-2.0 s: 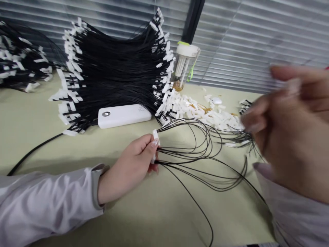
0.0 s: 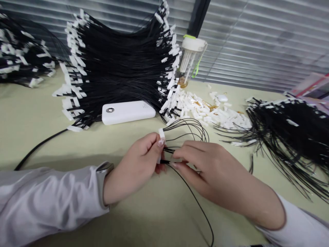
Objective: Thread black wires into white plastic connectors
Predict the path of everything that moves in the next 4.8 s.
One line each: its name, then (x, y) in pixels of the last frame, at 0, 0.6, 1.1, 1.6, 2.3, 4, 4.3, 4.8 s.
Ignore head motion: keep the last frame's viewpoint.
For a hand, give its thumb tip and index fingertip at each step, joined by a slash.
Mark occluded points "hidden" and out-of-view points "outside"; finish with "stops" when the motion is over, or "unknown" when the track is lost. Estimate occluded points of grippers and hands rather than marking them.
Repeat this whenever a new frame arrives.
black wire harness with white connectors: (175, 148) (174, 150) (177, 151) (180, 145) (180, 140) (187, 150) (184, 152) (180, 156)
left hand: (166, 139)/(164, 155) (166, 141)/(163, 155) (167, 143)/(164, 157) (162, 138)/(164, 149) (158, 134)/(161, 144) (167, 140)/(166, 152) (169, 142)/(169, 154) (171, 147)/(172, 158)
right hand: (179, 164)/(178, 167) (183, 164)/(183, 170) (183, 162)/(190, 169) (210, 139)/(203, 125) (202, 153)/(202, 160) unknown

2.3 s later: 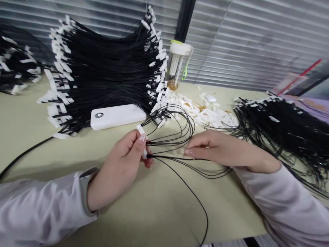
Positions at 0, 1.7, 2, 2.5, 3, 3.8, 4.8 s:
black wire harness with white connectors: (169, 141) (174, 151) (172, 153) (168, 157) (170, 164) (165, 139) (165, 143)
left hand: (146, 137)/(150, 147) (155, 142)/(155, 154) (157, 144)/(157, 155) (159, 149)/(160, 159) (162, 156)/(162, 169) (142, 132)/(145, 143) (145, 134)/(149, 145)

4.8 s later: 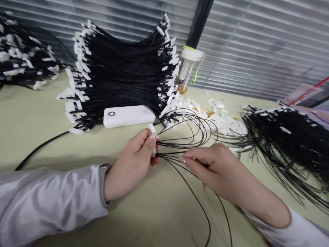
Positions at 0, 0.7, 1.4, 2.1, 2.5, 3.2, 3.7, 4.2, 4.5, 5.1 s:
black wire harness with white connectors: (176, 145) (179, 147) (180, 154) (177, 159) (177, 163) (175, 163) (174, 156) (179, 154) (182, 157) (178, 160)
left hand: (157, 135)/(160, 146) (158, 136)/(160, 148) (162, 141)/(164, 154) (167, 146)/(164, 161) (170, 150)/(165, 165) (167, 146)/(165, 162) (164, 141)/(160, 158) (162, 141)/(161, 155) (165, 142)/(162, 157) (167, 147)/(163, 162)
right hand: (187, 160)/(193, 174) (258, 130)/(255, 99) (197, 152)/(191, 156) (187, 154)/(176, 152) (181, 161)/(178, 162) (187, 159)/(180, 162) (198, 188)/(185, 200) (317, 87)/(293, 82) (208, 140)/(207, 133) (187, 154)/(189, 163)

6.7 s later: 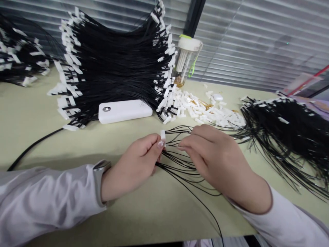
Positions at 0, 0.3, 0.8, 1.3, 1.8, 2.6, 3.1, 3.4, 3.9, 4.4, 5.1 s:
black wire harness with white connectors: (176, 154) (173, 155) (172, 155) (171, 156) (174, 149) (175, 135) (177, 149) (173, 152) (175, 157) (172, 161) (173, 148)
left hand: (165, 141)/(161, 157) (165, 141)/(163, 156) (164, 142)/(160, 157) (164, 143)/(162, 158) (159, 136)/(159, 150) (154, 130)/(154, 143) (159, 135)/(161, 149) (161, 137)/(163, 152) (166, 143)/(166, 159) (169, 144)/(163, 163) (161, 134)/(163, 146)
right hand: (187, 146)/(182, 150) (179, 149)/(179, 152) (177, 148)/(175, 152) (179, 148)/(171, 151) (195, 137)/(194, 135) (241, 119)/(235, 116) (192, 140)/(187, 140) (185, 148)/(173, 147) (181, 151)/(187, 150) (183, 172)/(188, 182) (196, 182)/(173, 190)

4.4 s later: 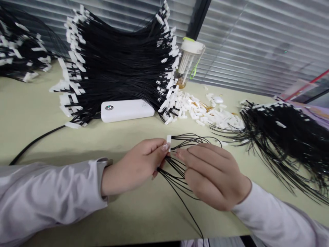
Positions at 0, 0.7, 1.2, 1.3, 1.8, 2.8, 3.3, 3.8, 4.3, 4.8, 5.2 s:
black wire harness with white connectors: (176, 161) (176, 148) (175, 142) (176, 142) (175, 139) (171, 130) (174, 133) (179, 141) (175, 150) (174, 153) (173, 154)
left hand: (173, 144)/(167, 162) (165, 134)/(166, 146) (163, 129)/(163, 139) (162, 129)/(162, 139) (162, 127)/(162, 138) (152, 124)/(152, 131) (157, 126)/(156, 135) (160, 130)/(159, 144) (166, 138)/(165, 152) (166, 144)/(164, 157) (166, 145)/(163, 158)
right hand: (188, 172)/(192, 181) (198, 182)/(176, 190) (215, 168)/(183, 172) (219, 167)/(184, 171) (212, 157)/(184, 159) (273, 189)/(255, 212) unknown

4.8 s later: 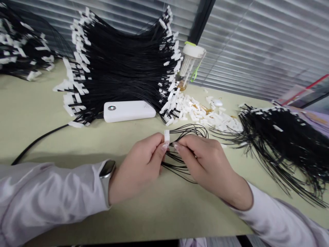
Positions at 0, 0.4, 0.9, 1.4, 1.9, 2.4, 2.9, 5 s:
black wire harness with white connectors: (175, 154) (174, 155) (174, 156) (175, 154) (176, 157) (186, 149) hidden (124, 9)
left hand: (168, 145)/(165, 157) (168, 146)/(165, 158) (167, 145)/(165, 158) (167, 144)/(167, 155) (168, 147)/(167, 159) (172, 148)/(172, 151) unknown
right hand: (179, 148)/(181, 155) (178, 150)/(179, 156) (175, 151)/(177, 157) (179, 149)/(173, 152) (177, 151)/(176, 156) unknown

